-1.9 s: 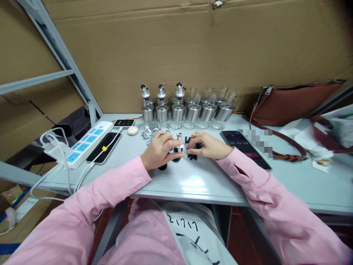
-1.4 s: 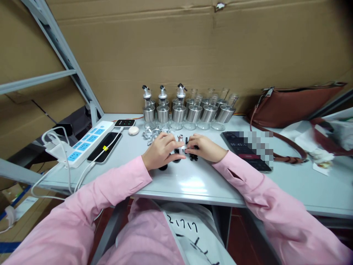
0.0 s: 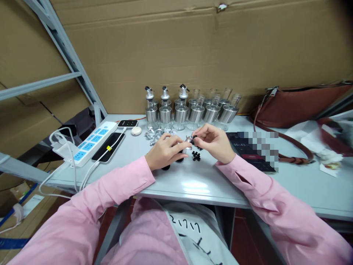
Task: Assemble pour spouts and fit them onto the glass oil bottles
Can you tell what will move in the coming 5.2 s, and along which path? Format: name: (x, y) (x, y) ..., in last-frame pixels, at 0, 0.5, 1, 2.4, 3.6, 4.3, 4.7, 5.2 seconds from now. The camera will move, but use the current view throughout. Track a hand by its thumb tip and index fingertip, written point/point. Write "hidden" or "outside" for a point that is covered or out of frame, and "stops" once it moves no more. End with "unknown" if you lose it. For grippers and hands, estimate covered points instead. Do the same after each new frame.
silver pour spout body: (188, 145) (183, 140) (186, 143) (188, 145) (189, 146) (192, 138) (196, 137) (196, 137)
small black spout cap: (194, 138) (192, 129) (190, 134) (191, 136) (192, 141) (195, 129) (197, 127) (197, 126)
left hand: (188, 156)/(190, 146) (187, 150)/(186, 140) (188, 154)/(188, 143) (191, 158)/(191, 147) (190, 160)/(192, 151) (183, 150)/(183, 137) (182, 150)/(184, 150) (181, 150)/(183, 150)
right hand: (193, 138)/(199, 137) (193, 131)/(190, 128) (192, 136)/(192, 137) (190, 135)/(189, 144) (191, 141)/(188, 143) (192, 131)/(189, 137) (194, 128)/(192, 137) (194, 127)/(193, 136)

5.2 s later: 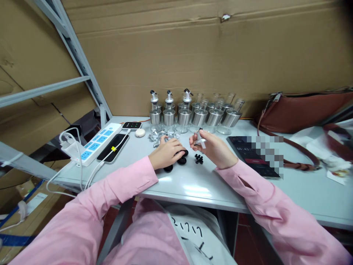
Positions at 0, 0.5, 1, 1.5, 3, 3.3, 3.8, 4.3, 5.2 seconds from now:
silver pour spout body: (200, 140) (198, 140) (199, 140) (199, 142) (198, 136) (198, 136) (196, 138) (195, 139) (192, 141)
black round spout stopper: (185, 152) (185, 146) (187, 142) (186, 140) (188, 143) (187, 143) (188, 143) (188, 145) (187, 146)
left hand: (184, 152)/(186, 153) (185, 144)/(184, 143) (186, 145)/(184, 143) (184, 145)/(184, 143) (185, 148)/(184, 145) (185, 148)/(184, 145) (185, 148)/(184, 145) (185, 152)/(191, 134) (184, 150)/(190, 138)
right hand: (198, 130)/(196, 139) (197, 131)/(195, 138) (199, 132)/(193, 137) (198, 133)/(194, 138) (199, 134)/(196, 132) (199, 134)/(196, 133) (197, 136)/(194, 133) (196, 139)/(192, 135) (193, 143)/(191, 137)

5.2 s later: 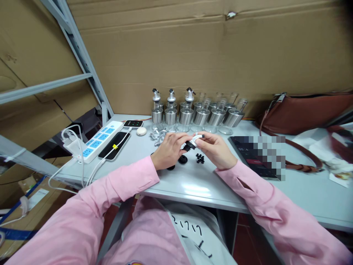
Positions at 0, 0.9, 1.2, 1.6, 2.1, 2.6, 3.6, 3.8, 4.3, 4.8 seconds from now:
silver pour spout body: (194, 140) (187, 139) (187, 138) (185, 139) (184, 139) (185, 139) (184, 140) (183, 138) (182, 138) (186, 137)
left hand: (185, 149)/(192, 137) (186, 147)/(189, 135) (184, 148)/(184, 137) (184, 149)/(177, 149) (184, 149)/(177, 150) (183, 141)/(184, 135) (182, 140)/(183, 139) (182, 139)/(183, 135) (183, 146)/(186, 136) (183, 148)/(180, 144)
right hand: (195, 141)/(193, 136) (189, 146)/(189, 138) (190, 146)/(190, 138) (188, 149)/(189, 139) (188, 150)/(187, 140) (195, 139)/(190, 135) (191, 144)/(191, 140) (192, 142)/(191, 138) (191, 145)/(186, 140) (190, 148)/(190, 133)

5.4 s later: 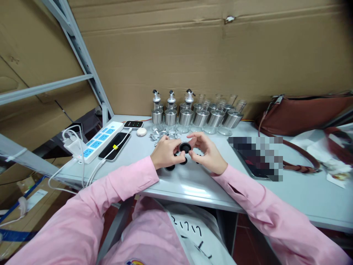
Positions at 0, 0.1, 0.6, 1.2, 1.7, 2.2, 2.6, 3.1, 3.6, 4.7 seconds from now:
silver pour spout body: (185, 147) (185, 147) (185, 149) (185, 152) (186, 153) (186, 152) (187, 138) (186, 138) (187, 139) (184, 146)
small black spout cap: hidden hidden hidden hidden hidden hidden (183, 132) (182, 131) (184, 131) (189, 143)
black spout lever: hidden hidden hidden hidden hidden hidden hidden hidden (197, 144) (190, 149)
left hand: (183, 153)/(178, 153) (182, 154)/(177, 154) (183, 155)/(177, 155) (184, 156)/(177, 157) (184, 156)/(177, 157) (184, 154)/(177, 154) (187, 149)/(184, 142) (189, 150)/(189, 140) (189, 150)/(190, 140) (186, 153)/(181, 149)
right hand: (187, 153)/(188, 139) (187, 153)/(188, 139) (187, 154)/(188, 142) (188, 155)/(189, 143) (189, 155)/(194, 148) (188, 153)/(196, 143) (190, 148)/(194, 134) (192, 142)/(190, 139) (193, 146)/(192, 146) (193, 146)/(192, 147)

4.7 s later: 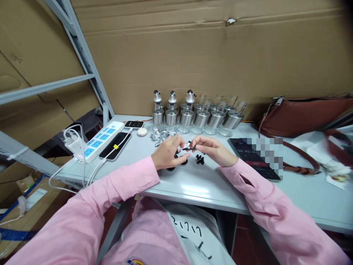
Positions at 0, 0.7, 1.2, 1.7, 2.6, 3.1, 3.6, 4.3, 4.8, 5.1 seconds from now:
left hand: (187, 153)/(182, 149) (190, 150)/(182, 149) (193, 155)/(181, 148) (193, 159)/(183, 150) (193, 159)/(182, 149) (191, 156)/(182, 150) (188, 154)/(181, 151) (192, 156)/(182, 150) (192, 157)/(181, 150) (193, 159)/(182, 151)

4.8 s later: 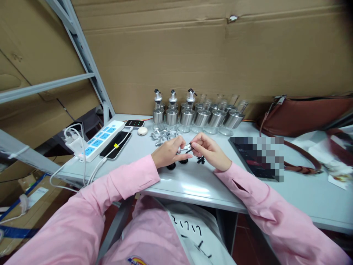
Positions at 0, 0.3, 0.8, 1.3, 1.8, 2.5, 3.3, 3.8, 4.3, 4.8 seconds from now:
left hand: (193, 157)/(182, 150) (194, 159)/(182, 151) (193, 160)/(181, 151) (188, 154)/(182, 151) (188, 155)/(183, 153) (193, 158)/(182, 150) (187, 150)/(179, 150) (181, 146)/(181, 148) stops
right hand: (193, 143)/(195, 145) (192, 144)/(195, 145) (191, 147)/(195, 148) (192, 148)/(196, 147) (191, 148)/(196, 148) (190, 148)/(194, 146) (189, 155)/(191, 149) (189, 151)/(191, 148) (188, 153)/(193, 147) (186, 155)/(194, 149)

